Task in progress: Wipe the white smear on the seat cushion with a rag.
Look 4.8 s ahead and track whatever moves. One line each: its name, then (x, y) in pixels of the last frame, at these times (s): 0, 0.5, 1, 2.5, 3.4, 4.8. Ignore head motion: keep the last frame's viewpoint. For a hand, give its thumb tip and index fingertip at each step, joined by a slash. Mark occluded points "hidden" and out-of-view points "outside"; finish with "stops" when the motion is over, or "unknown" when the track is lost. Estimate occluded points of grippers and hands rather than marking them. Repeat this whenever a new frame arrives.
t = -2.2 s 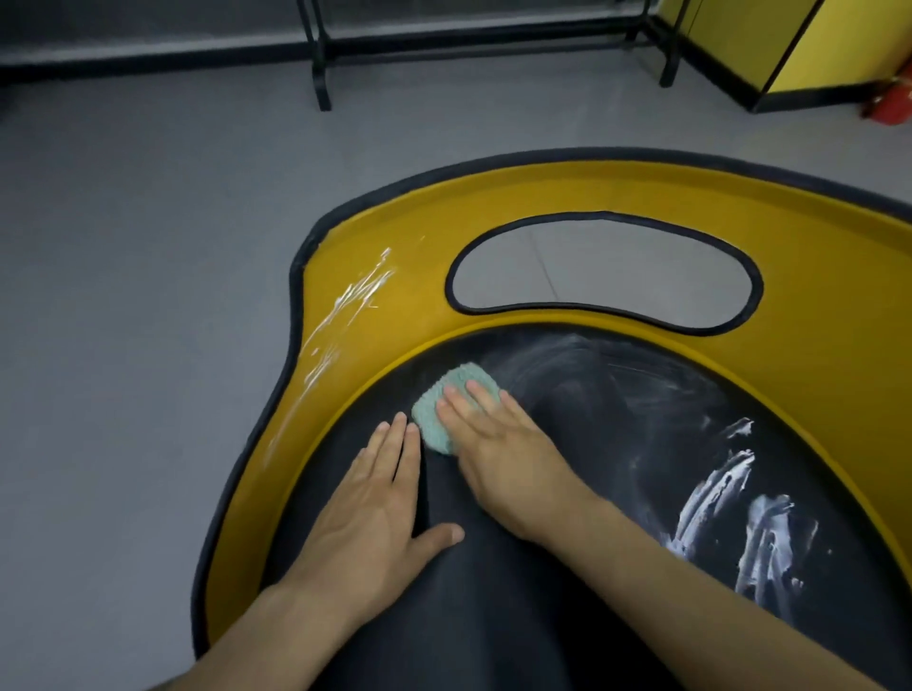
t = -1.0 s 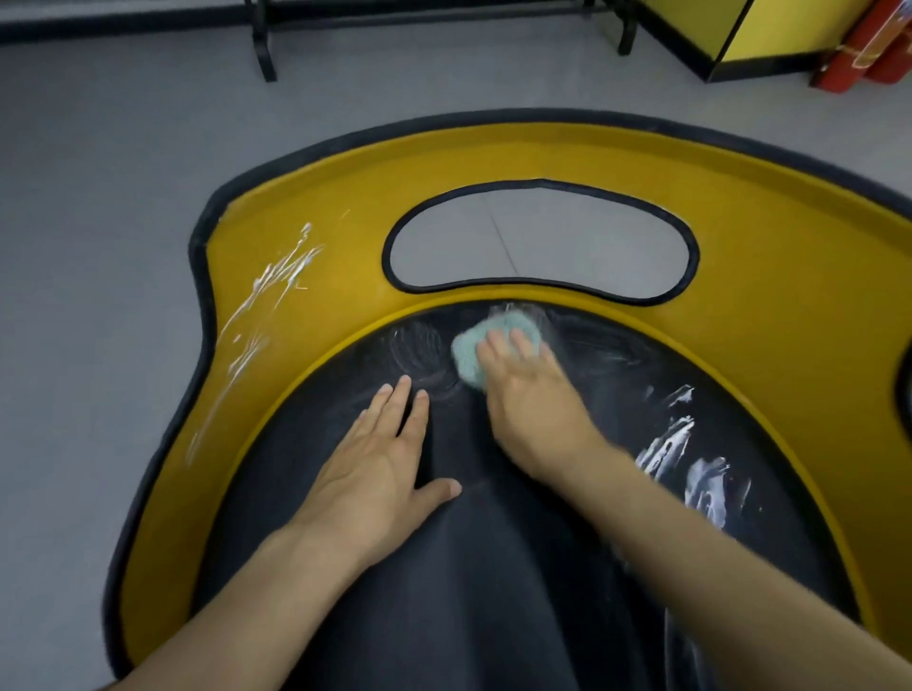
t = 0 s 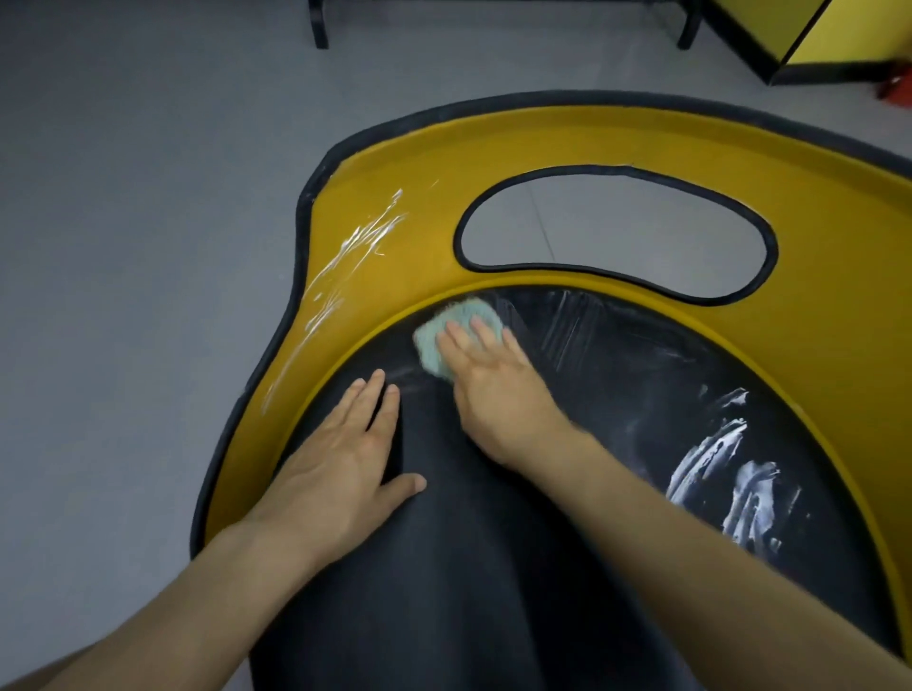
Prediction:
light green rag: (456, 336) (402, 356) (503, 366) (697, 351) (673, 424) (653, 548)
left hand: (431, 459)/(394, 361) (408, 452)/(351, 358) (482, 428)/(440, 335) (590, 467)/(569, 363) (642, 562)/(625, 432) (627, 584)/(608, 440)
right hand: (463, 378)/(449, 332) (404, 417)/(394, 349) (507, 423)/(498, 374) (705, 389)/(698, 339) (668, 466)/(665, 398) (684, 635)/(650, 557)

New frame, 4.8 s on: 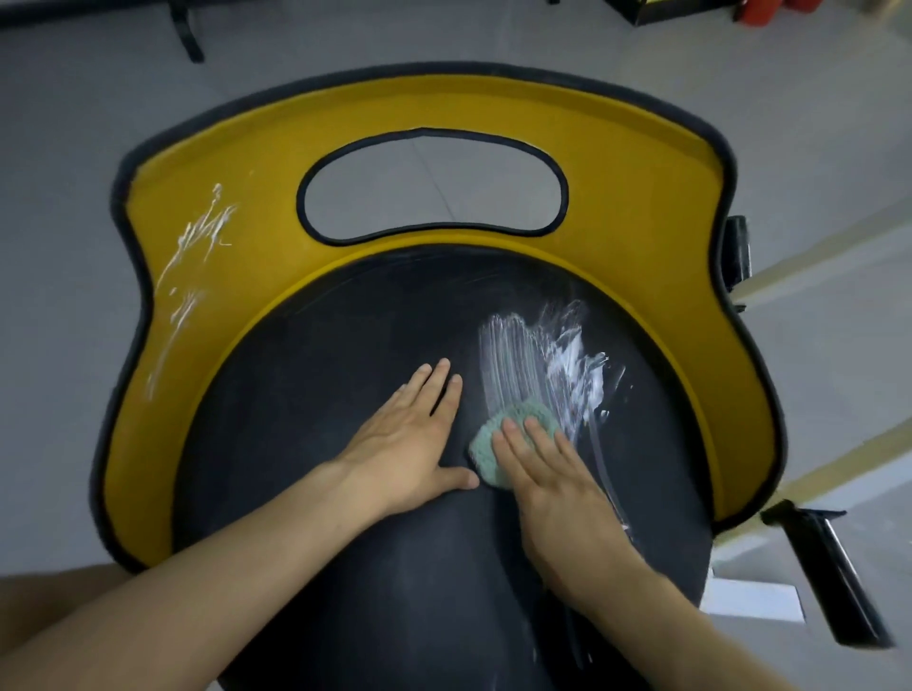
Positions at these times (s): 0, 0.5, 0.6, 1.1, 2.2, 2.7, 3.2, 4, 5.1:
light green rag: (510, 440) (495, 354) (498, 363) (488, 324) (495, 356) (493, 342) (488, 313) (517, 445) (502, 364)
right hand: (531, 497)/(515, 450) (500, 395)/(485, 335) (500, 412)/(491, 351) (495, 363)/(482, 312) (508, 406)/(493, 348) (501, 398)/(491, 337) (493, 352)/(484, 301) (524, 500)/(511, 453) (509, 420)/(503, 370)

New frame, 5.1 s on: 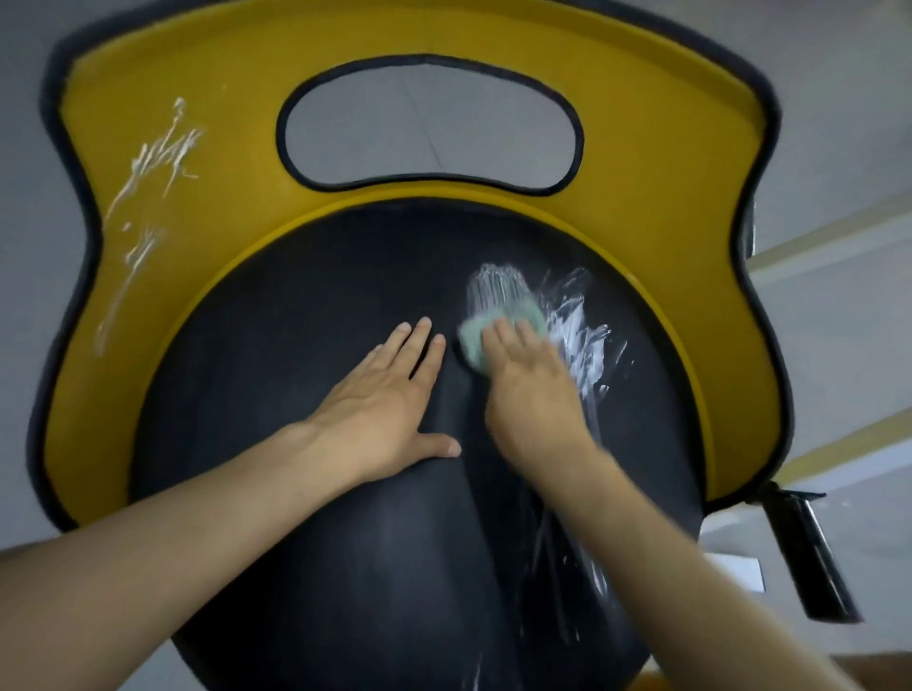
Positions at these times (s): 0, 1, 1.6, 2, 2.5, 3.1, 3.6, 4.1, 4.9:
light green rag: (499, 332) (487, 285) (494, 295) (500, 304) (513, 379) (521, 430) (528, 410) (507, 332) (498, 279)
right hand: (504, 391)/(499, 338) (485, 329)/(483, 271) (493, 340)/(492, 288) (499, 349)/(496, 290) (515, 427)/(512, 387) (539, 482)/(514, 435) (566, 388)/(552, 365) (526, 386)/(506, 323) (502, 322)/(483, 273)

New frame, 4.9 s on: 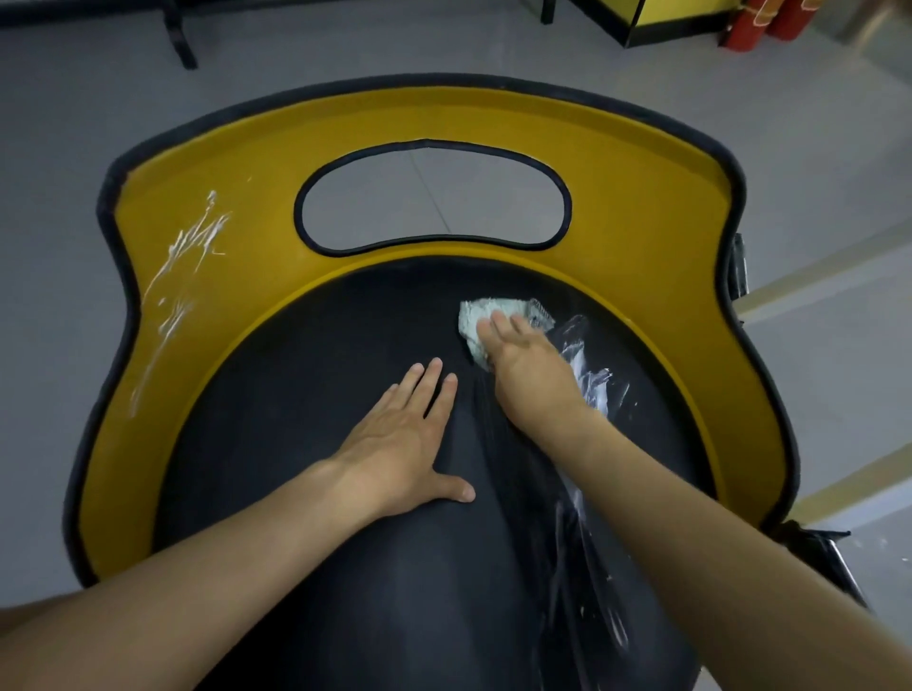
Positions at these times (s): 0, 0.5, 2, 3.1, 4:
light green rag: (500, 329) (511, 380) (487, 302) (562, 333) (572, 416)
left hand: (479, 486)/(453, 363) (478, 484)/(451, 362) (477, 479)/(433, 359) (478, 483)/(438, 360) (491, 484)/(455, 359)
right hand: (507, 370)/(486, 323) (532, 433)/(504, 387) (497, 341)/(477, 310) (579, 375)/(550, 351) (582, 473)/(556, 435)

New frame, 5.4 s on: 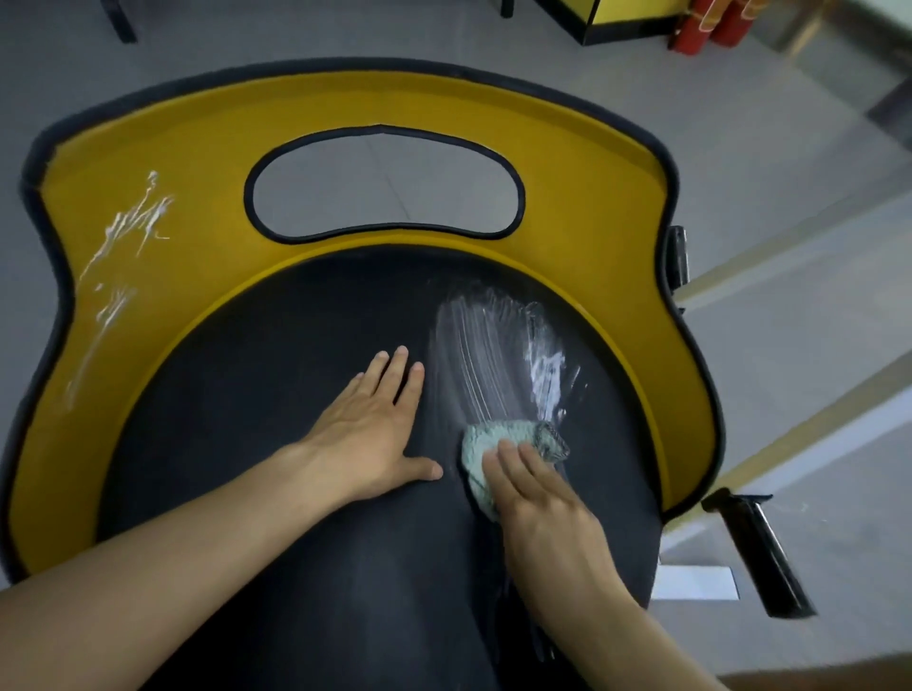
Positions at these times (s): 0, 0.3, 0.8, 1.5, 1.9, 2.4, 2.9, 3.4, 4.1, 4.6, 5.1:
light green rag: (509, 457) (547, 344) (546, 402) (552, 373) (542, 444) (547, 410) (537, 341) (478, 320) (485, 285) (509, 321) (501, 447)
left hand: (447, 464)/(421, 351) (476, 463)/(460, 362) (477, 462)/(461, 357) (474, 464)/(459, 360) (474, 467)/(456, 362) (473, 468)/(455, 364) (464, 466)/(445, 361) (462, 463)/(431, 358) (452, 461)/(415, 351) (454, 463)/(414, 351) (450, 466)/(414, 358)
right hand: (518, 542)/(499, 471) (552, 382)/(536, 342) (554, 447)/(529, 421) (558, 422)/(538, 384) (545, 494)/(534, 447) (544, 460)/(533, 409) (538, 380)/(525, 359) (484, 354)/(472, 341) (488, 313)/(477, 303) (514, 349)/(498, 332) (491, 492)/(495, 450)

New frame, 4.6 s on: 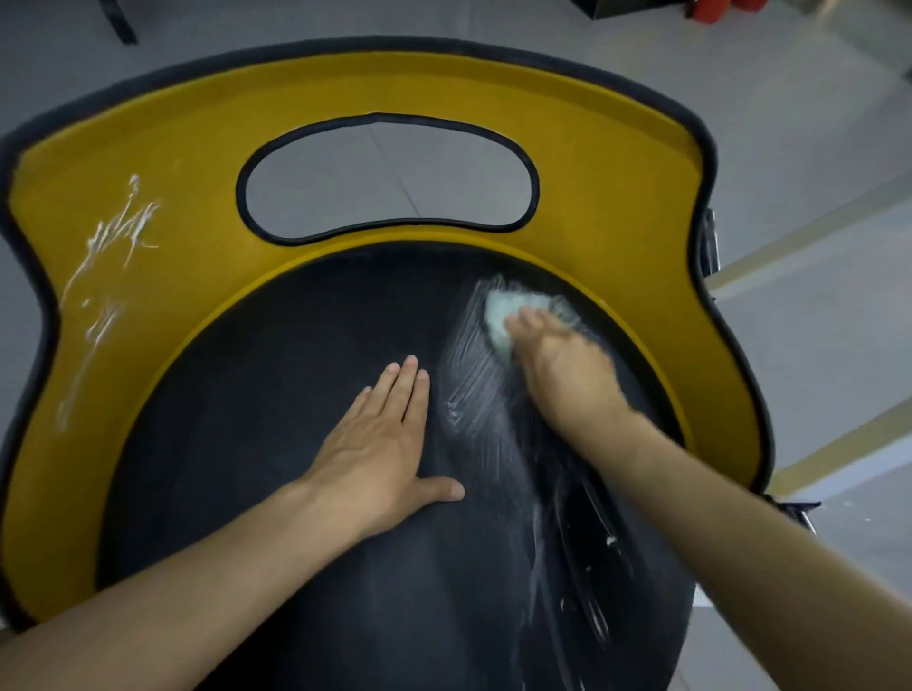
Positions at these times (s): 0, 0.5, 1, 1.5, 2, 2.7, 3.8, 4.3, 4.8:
light green rag: (524, 321) (519, 459) (471, 350) (480, 302) (512, 507) (548, 534) (540, 603) (556, 626) (556, 681)
left hand: (469, 478)/(423, 357) (465, 482)/(422, 366) (455, 481)/(409, 365) (449, 505)/(405, 378) (472, 539)/(447, 419) (488, 617)/(458, 488) (487, 612)/(459, 486) (485, 627)/(462, 501) (473, 650)/(463, 533)
right hand: (531, 350)/(513, 333) (509, 509)/(513, 461) (462, 387)/(465, 372) (469, 325)/(479, 323) (518, 571)/(505, 523) (554, 582)/(542, 572) (559, 658)/(530, 595) outside/(542, 635) outside/(546, 675)

